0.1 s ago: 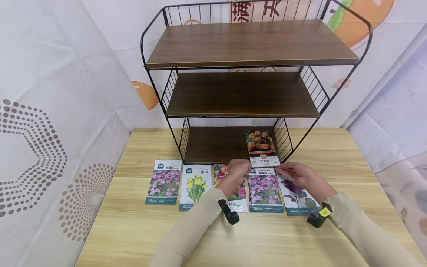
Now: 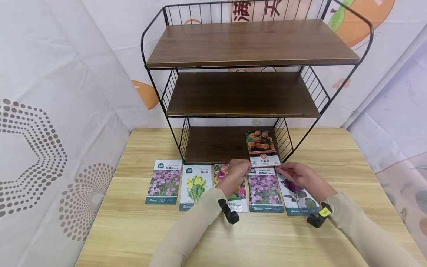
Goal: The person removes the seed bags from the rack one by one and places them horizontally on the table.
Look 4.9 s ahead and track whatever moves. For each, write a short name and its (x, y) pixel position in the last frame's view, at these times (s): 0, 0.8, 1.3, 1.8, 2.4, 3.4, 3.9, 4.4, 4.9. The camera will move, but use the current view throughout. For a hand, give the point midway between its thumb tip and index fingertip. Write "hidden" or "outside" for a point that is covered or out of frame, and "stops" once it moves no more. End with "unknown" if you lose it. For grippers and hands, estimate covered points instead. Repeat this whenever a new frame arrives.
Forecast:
orange marigold seed bag: (262, 148) (262, 148) (261, 151) (261, 153) (261, 155) (260, 156) (260, 157) (263, 164) (268, 176)
left hand: (255, 167) (255, 165) (254, 164) (254, 165) (253, 168) (254, 170) (254, 172) (256, 181) (261, 195)
right hand: (286, 165) (284, 163) (281, 169) (282, 168) (281, 171) (281, 172) (282, 173) (284, 181) (291, 196)

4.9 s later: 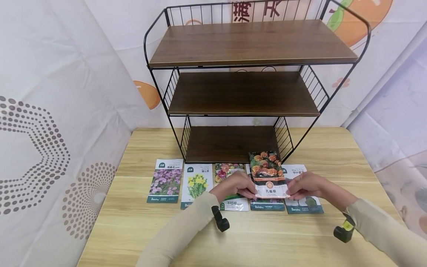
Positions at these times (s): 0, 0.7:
orange marigold seed bag: (268, 174) (278, 185)
left hand: (262, 193) (272, 206)
right hand: (292, 194) (306, 207)

